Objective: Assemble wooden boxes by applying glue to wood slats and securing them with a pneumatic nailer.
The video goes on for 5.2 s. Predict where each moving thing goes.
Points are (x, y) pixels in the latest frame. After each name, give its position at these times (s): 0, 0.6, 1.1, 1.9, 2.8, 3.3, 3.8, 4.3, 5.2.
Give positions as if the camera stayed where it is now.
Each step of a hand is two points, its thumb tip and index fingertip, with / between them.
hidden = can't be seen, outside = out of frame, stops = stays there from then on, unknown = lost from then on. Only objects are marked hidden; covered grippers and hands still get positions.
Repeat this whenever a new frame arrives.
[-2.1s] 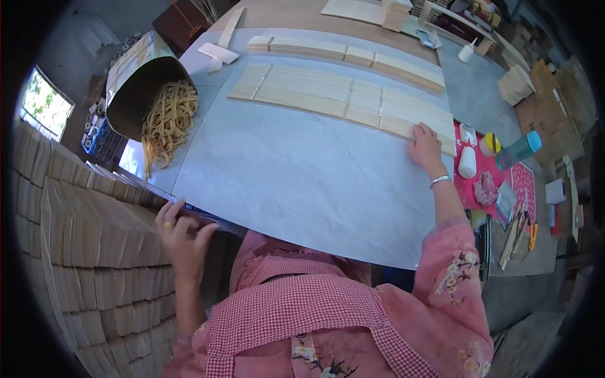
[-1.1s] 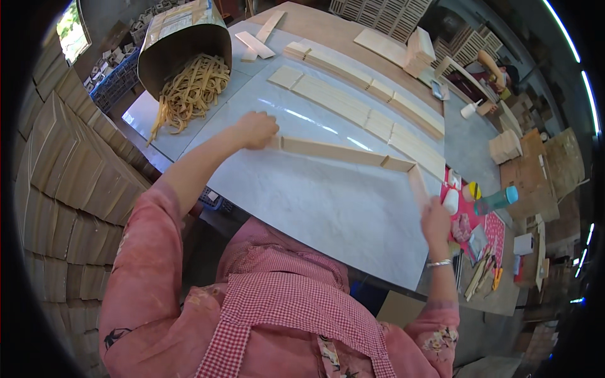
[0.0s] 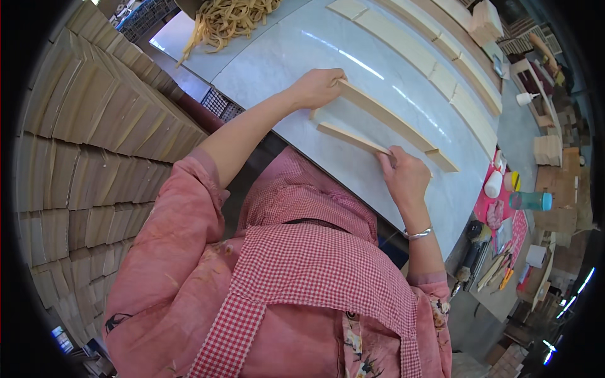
grooved wooden strip (folding box frame): (378, 128) (373, 124) (381, 130) (374, 130) (401, 137) (403, 147) stops
tan rubber band: hidden hidden hidden hidden hidden hidden (219, 41) (313, 8) (391, 196)
tan rubber band: hidden hidden hidden hidden hidden hidden hidden (289, 51) (272, 48)
left hand: (334, 89)/(342, 84) (338, 94)/(341, 79) (305, 133)/(331, 78) (310, 133)/(332, 79) (339, 134)/(358, 85) (259, 36)/(249, 17) (235, 47)/(235, 47) (314, 21)/(312, 23) (354, 187)/(354, 171)
right hand: (383, 156)/(393, 154) (378, 149)/(388, 153) (442, 151)/(450, 142) (427, 160)/(429, 160) (432, 198)/(444, 173) (431, 204)/(446, 191) (432, 210)/(443, 196) (445, 219)/(454, 206) (396, 255)/(418, 245)

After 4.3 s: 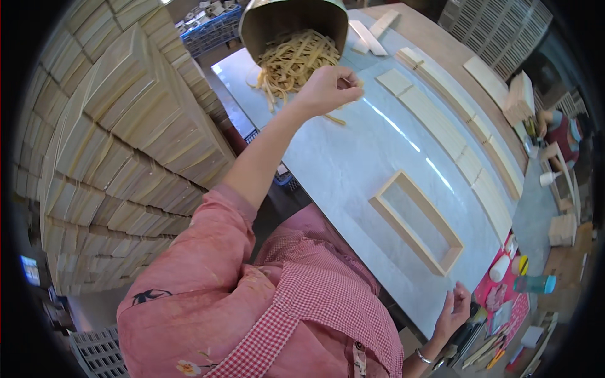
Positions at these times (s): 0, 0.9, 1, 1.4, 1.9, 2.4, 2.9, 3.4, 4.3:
grooved wooden strip (folding box frame): (417, 222) (417, 222) (417, 222) (417, 222) (414, 224) (412, 222) (414, 220) (408, 211) (408, 217)
tan rubber band: (357, 85) (391, 270) (412, 247) (421, 214) (402, 237) (399, 233) (418, 215) (395, 226) hidden
tan rubber band: (331, 118) (314, 111) stops
left hand: (356, 98)/(355, 99) (360, 257)/(363, 243) (360, 234)/(367, 213) (347, 196)/(366, 167) (359, 200)/(353, 189) (359, 184)/(364, 182) (367, 167)/(371, 169) (362, 160)/(374, 149) (350, 197)/(375, 163)
right hand: (442, 295)/(453, 284) (382, 320)/(404, 315) (414, 298)/(438, 297) (435, 282)/(460, 275) (429, 279)/(437, 290) (438, 274)/(437, 271) (456, 264)/(452, 268) (455, 243)/(454, 242) (435, 270)/(455, 242)

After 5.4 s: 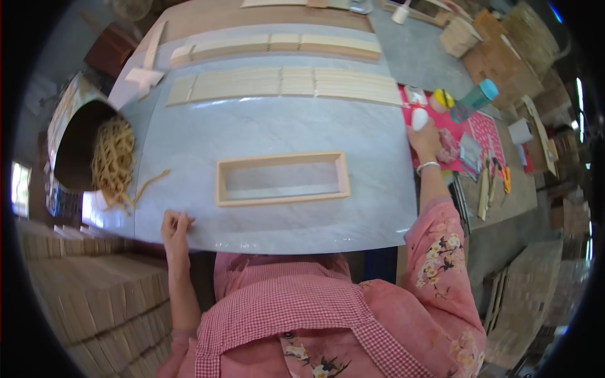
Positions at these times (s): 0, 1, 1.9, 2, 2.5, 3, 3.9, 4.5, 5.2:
white glue bottle with red nozzle: (420, 118) (277, 198) (264, 173) (263, 168) (289, 163) (348, 167) (392, 189) (317, 210) (300, 209)
left hand: (182, 212)/(185, 228) (202, 210)/(200, 219) (201, 209)/(200, 219) (201, 210)/(200, 219) (201, 209)/(199, 219) (199, 209)/(197, 219) (197, 208)/(195, 216) (202, 208)/(197, 222) (197, 208)/(193, 213)
right hand: (412, 127)/(428, 125) (279, 211)/(290, 179) (261, 182)/(275, 155) (260, 177)/(275, 150) (285, 170)/(304, 146) (344, 171)/(366, 154) (391, 193)/(411, 179) (320, 218)/(337, 195) (298, 215)/(315, 190)

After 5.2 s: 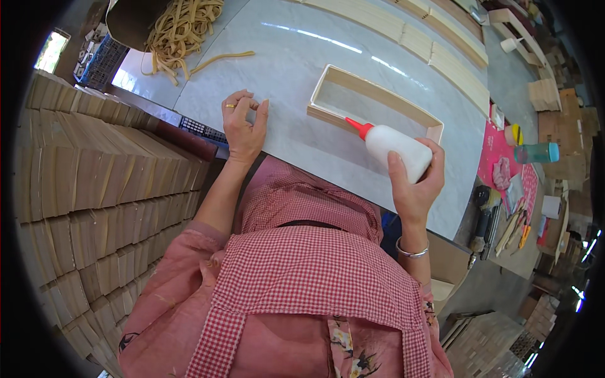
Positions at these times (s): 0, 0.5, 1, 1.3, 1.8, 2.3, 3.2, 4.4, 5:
white glue bottle with red nozzle: (395, 151) (441, 184) (465, 203) (471, 186) (503, 142) (498, 148) stops
flat rectangular wooden panel: hidden hidden hidden hidden hidden (452, 291) (440, 292) (380, 109) (372, 109)
left hand: (265, 106)/(257, 109) (263, 105)/(256, 109) (261, 104)/(253, 109) (255, 105)/(249, 106) (247, 105)/(240, 115) (238, 96)/(230, 101) (244, 87)/(233, 84) (303, 112)/(300, 98) (304, 110)/(303, 102)
right hand: (390, 156)/(417, 141) (435, 188)/(457, 179) (460, 204)/(476, 200) (469, 189)/(483, 190) (493, 141)/(499, 150) (497, 169)/(498, 173) (426, 278)/(420, 294) (433, 157)/(430, 104) (423, 153)/(418, 110)

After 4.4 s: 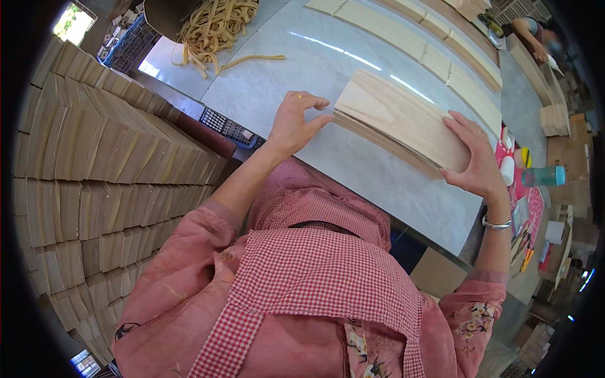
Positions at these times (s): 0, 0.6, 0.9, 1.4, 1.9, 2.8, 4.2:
left hand: (327, 118)/(326, 105) (329, 116)/(329, 109) (328, 116)/(327, 109) (327, 116)/(327, 110) (320, 114)/(322, 109) (317, 105)/(324, 94) (423, 164)/(425, 142)
right hand: (447, 171)/(446, 121) (436, 167)/(435, 126) (433, 169)/(431, 127) (435, 160)/(436, 130) (443, 185)/(444, 182) (443, 177)/(444, 173) (481, 235)/(492, 233)

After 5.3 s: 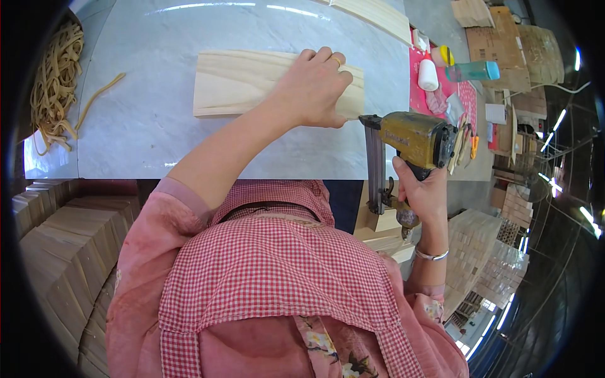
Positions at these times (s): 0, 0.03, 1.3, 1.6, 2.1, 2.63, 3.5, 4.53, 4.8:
grooved wooden strip (folding box frame): (232, 116) (232, 116) hidden hidden hidden (309, 114) (311, 114) (275, 105) (277, 108)
flat rectangular wooden panel: (276, 86) (277, 87) hidden (277, 88) (275, 88) (309, 83) (318, 85) (310, 80) (309, 76)
yellow pneumatic nailer: (408, 146) (409, 146) (418, 109) (412, 88) (412, 80) (412, 125) (407, 128) (355, 138) (354, 123)
right hand: (398, 162)/(400, 168) (398, 161)/(400, 169) (404, 127)/(406, 134) (401, 104)/(404, 113) (405, 100)/(410, 104) (403, 144)/(406, 145) (390, 147)/(396, 146) (337, 166)/(344, 153) (330, 149)/(341, 149)

